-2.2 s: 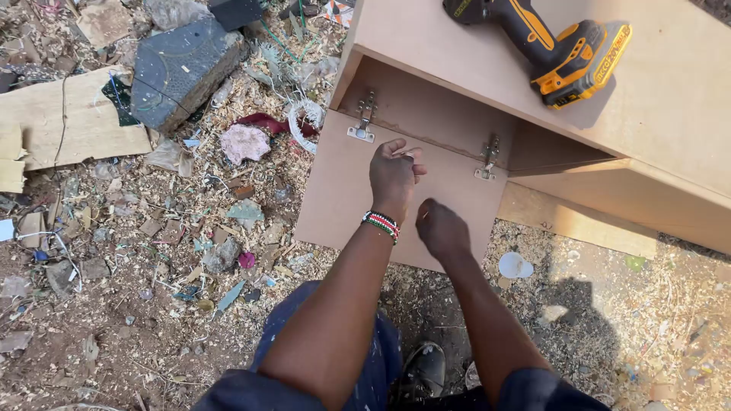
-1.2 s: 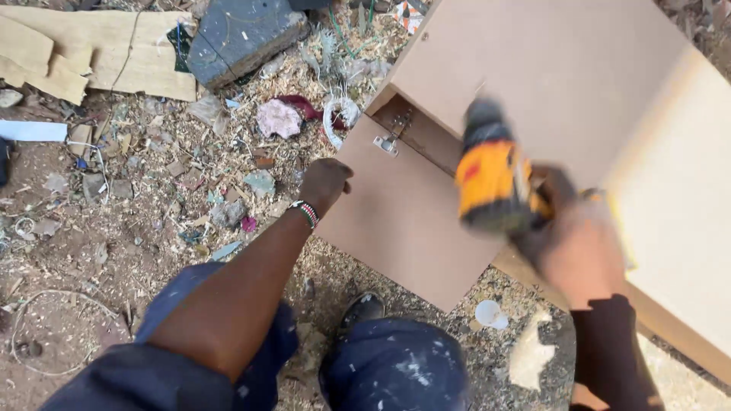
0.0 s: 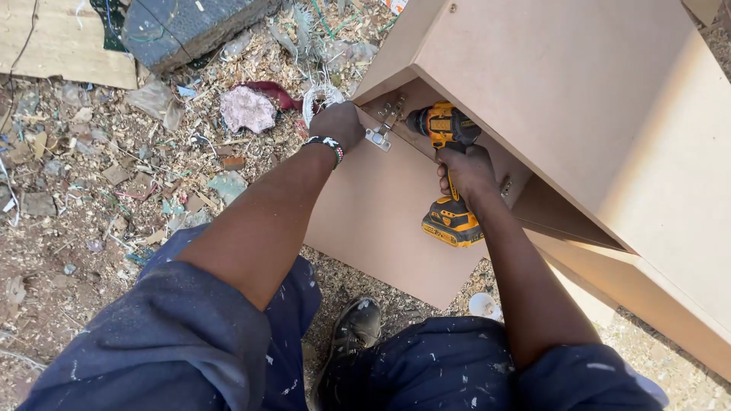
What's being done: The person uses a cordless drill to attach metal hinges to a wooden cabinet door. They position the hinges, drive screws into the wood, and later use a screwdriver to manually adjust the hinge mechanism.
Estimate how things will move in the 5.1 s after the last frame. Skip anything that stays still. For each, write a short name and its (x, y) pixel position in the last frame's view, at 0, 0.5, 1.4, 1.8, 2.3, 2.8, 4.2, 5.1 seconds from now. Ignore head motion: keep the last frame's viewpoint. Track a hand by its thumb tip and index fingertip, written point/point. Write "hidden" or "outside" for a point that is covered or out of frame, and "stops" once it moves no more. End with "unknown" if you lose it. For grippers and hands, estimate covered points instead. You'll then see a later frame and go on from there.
left hand: (362, 125)/(351, 122) (360, 124)/(352, 125) (360, 126)/(354, 126) (353, 119)/(354, 119) (347, 120)/(352, 123) (345, 126)/(351, 127) (338, 134)/(338, 135) (368, 128)/(373, 126)
right hand: (437, 156)/(434, 164) (435, 154)/(431, 161) (434, 155)/(434, 166) (421, 160)/(427, 161) (425, 160)/(430, 159) (424, 158)/(429, 162) (428, 158)/(433, 158) (434, 163)/(439, 168)

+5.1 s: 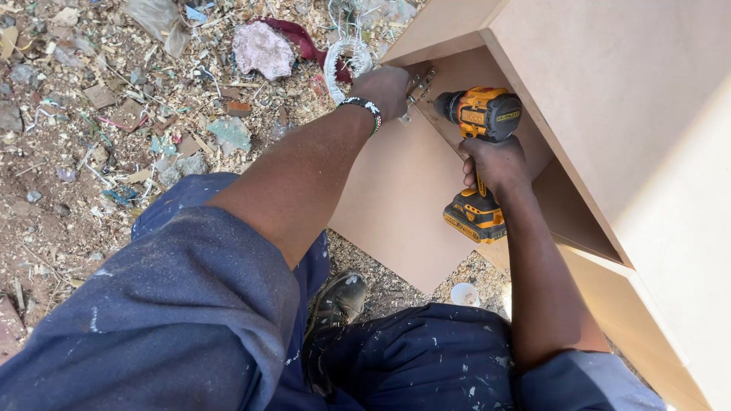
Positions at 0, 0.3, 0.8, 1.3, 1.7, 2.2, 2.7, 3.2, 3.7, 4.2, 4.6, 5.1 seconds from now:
yellow and black cordless drill: (480, 142) (492, 160) (502, 201) (539, 316) (526, 386) (521, 381) (516, 359) (523, 353) (517, 347) (528, 270) (503, 206) (479, 146)
small white plastic cup: (465, 295) (465, 295) (465, 295) (465, 295) (473, 295) (487, 275) (500, 239) (500, 234) (505, 246) stops
left hand: (391, 101)/(395, 101) (410, 98)/(423, 96) (415, 88)/(424, 76) (473, 246)/(469, 241) (474, 287)/(478, 288) (485, 255)/(476, 251) (488, 230)/(484, 233) (490, 223)/(489, 228) (507, 218)/(497, 228) (454, 167)/(450, 171) (431, 156)/(408, 151) (371, 92)/(350, 81)
right hand: (464, 151)/(468, 157) (471, 163)/(475, 167) (480, 195)/(482, 197) (518, 309)/(518, 320) (516, 375)/(508, 380) (511, 374)/(502, 375) (503, 348)/(499, 353) (508, 341)/(502, 349) (504, 340)/(501, 344) (510, 260)/(504, 276) (482, 203)/(477, 217) (460, 147)/(454, 162)

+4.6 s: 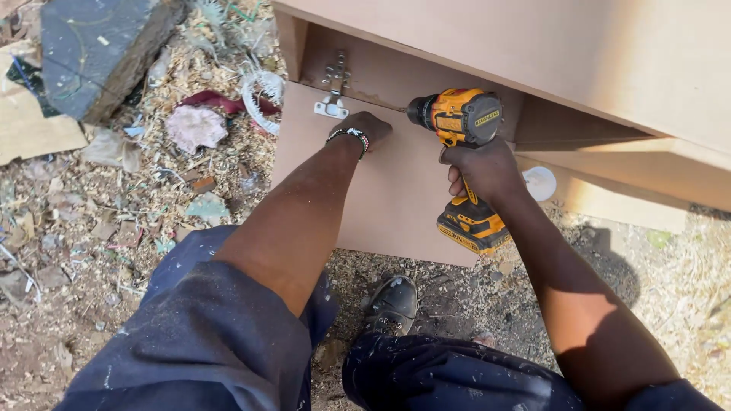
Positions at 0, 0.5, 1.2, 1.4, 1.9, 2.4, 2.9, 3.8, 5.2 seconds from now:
yellow and black cordless drill: (466, 148) (405, 104) (399, 95) (398, 94) (387, 84) (391, 86) (392, 94) (586, 259) (535, 153)
left hand: (392, 134)/(374, 140) (302, 110)/(283, 110) (322, 102)/(291, 107) (325, 103)/(294, 106) (335, 94)/(302, 100) (329, 93)/(308, 91) (348, 86)/(353, 67) (511, 178)/(514, 181) (459, 133)/(473, 114)
right hand: (443, 157)/(446, 173) (388, 116)/(391, 134) (388, 108)/(387, 123) (385, 109)/(387, 122) (377, 101)/(384, 104) (381, 104)/(388, 103) (378, 107)/(387, 112) (560, 230)/(565, 239) (513, 157)/(513, 171)

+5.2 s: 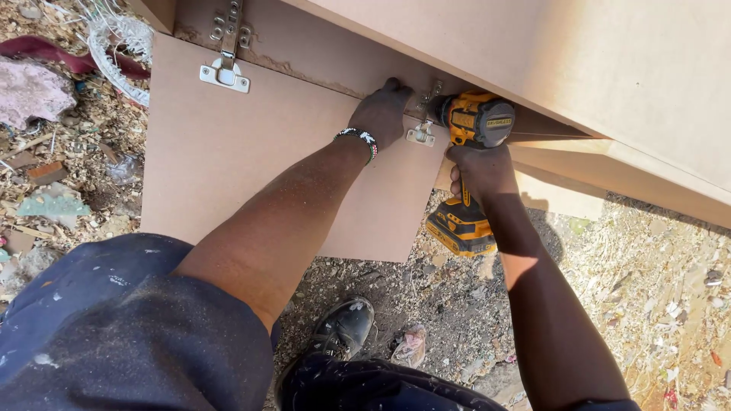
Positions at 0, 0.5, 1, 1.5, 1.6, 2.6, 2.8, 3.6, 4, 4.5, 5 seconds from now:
yellow and black cordless drill: (471, 150) (470, 143) (475, 142) (476, 144) (478, 142) (473, 136) (468, 136) (470, 135) (471, 137) (484, 165) (552, 252)
left hand: (394, 119)/(410, 98) (416, 107)/(425, 105) (413, 105)/(427, 98) (418, 98)/(423, 94) (414, 91)/(417, 88) (412, 88)/(424, 93) (411, 93)/(421, 96) (408, 99)/(424, 100) (412, 102)/(421, 101) (423, 99)/(426, 104) (463, 154)/(471, 151)
right hand: (448, 153)/(447, 169) (448, 146)/(456, 146) (452, 147)/(462, 152) (452, 146)/(458, 156) (453, 143)/(463, 155) (449, 136)/(452, 144) (447, 142)/(457, 147) (445, 138)/(450, 144) (445, 135)/(459, 149) (453, 163)/(468, 180) (524, 252)/(527, 262)

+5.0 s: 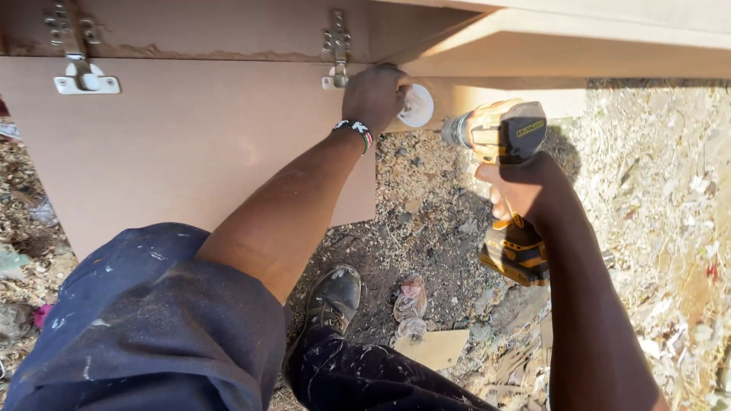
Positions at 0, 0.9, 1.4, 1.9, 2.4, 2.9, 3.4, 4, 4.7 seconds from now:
yellow and black cordless drill: (506, 168) (447, 135) (398, 81) (399, 81) (397, 79) (394, 77) (384, 77) (399, 76) (399, 80)
left hand: (404, 88)/(413, 82) (360, 73)/(357, 72) (333, 76)/(346, 29) (335, 74)/(347, 33) (332, 70)/(348, 35) (331, 70)/(347, 34) (346, 68)/(349, 17) (353, 55)/(357, 31) (355, 55)/(360, 39)
right hand: (477, 177)/(483, 186) (426, 148)/(427, 146) (376, 88)/(383, 96) (374, 90)/(382, 95) (372, 87)/(383, 93) (370, 85)/(378, 85) (352, 83)/(369, 86) (375, 83)/(387, 91) (373, 86)/(386, 97)

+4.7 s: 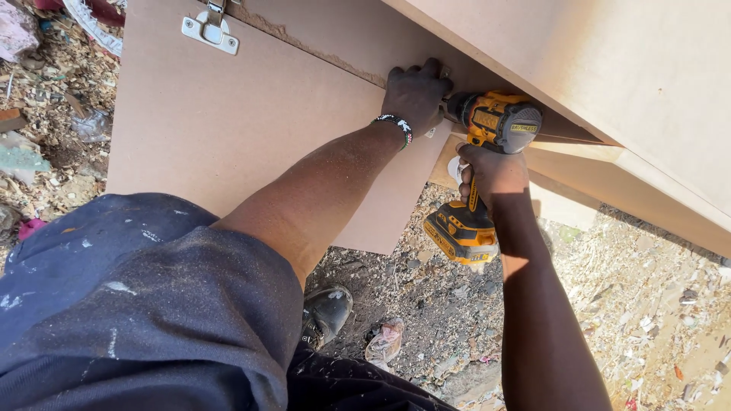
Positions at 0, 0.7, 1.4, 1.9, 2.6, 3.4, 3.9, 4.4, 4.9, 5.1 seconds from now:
yellow and black cordless drill: (485, 152) (521, 211) (515, 250) (476, 189) (468, 171) (459, 166) (468, 168) (469, 167) (503, 197) (492, 198)
left hand: (437, 107)/(447, 96) (455, 121)/(452, 124) (456, 142)/(456, 140) (379, 99)/(393, 88) (394, 114)/(399, 108) (404, 125)/(412, 108) (409, 123)/(416, 107) (413, 122)/(418, 110) (430, 131)/(431, 129) (427, 122)/(437, 106)
right hand: (460, 146)/(467, 161) (481, 205)/(490, 220) (483, 249)/(507, 229) (450, 185)/(456, 184) (442, 170)/(442, 176) (433, 162)/(436, 175) (441, 161)/(445, 179) (440, 165)/(446, 179) (473, 189)/(476, 209) (467, 189)/(472, 196)

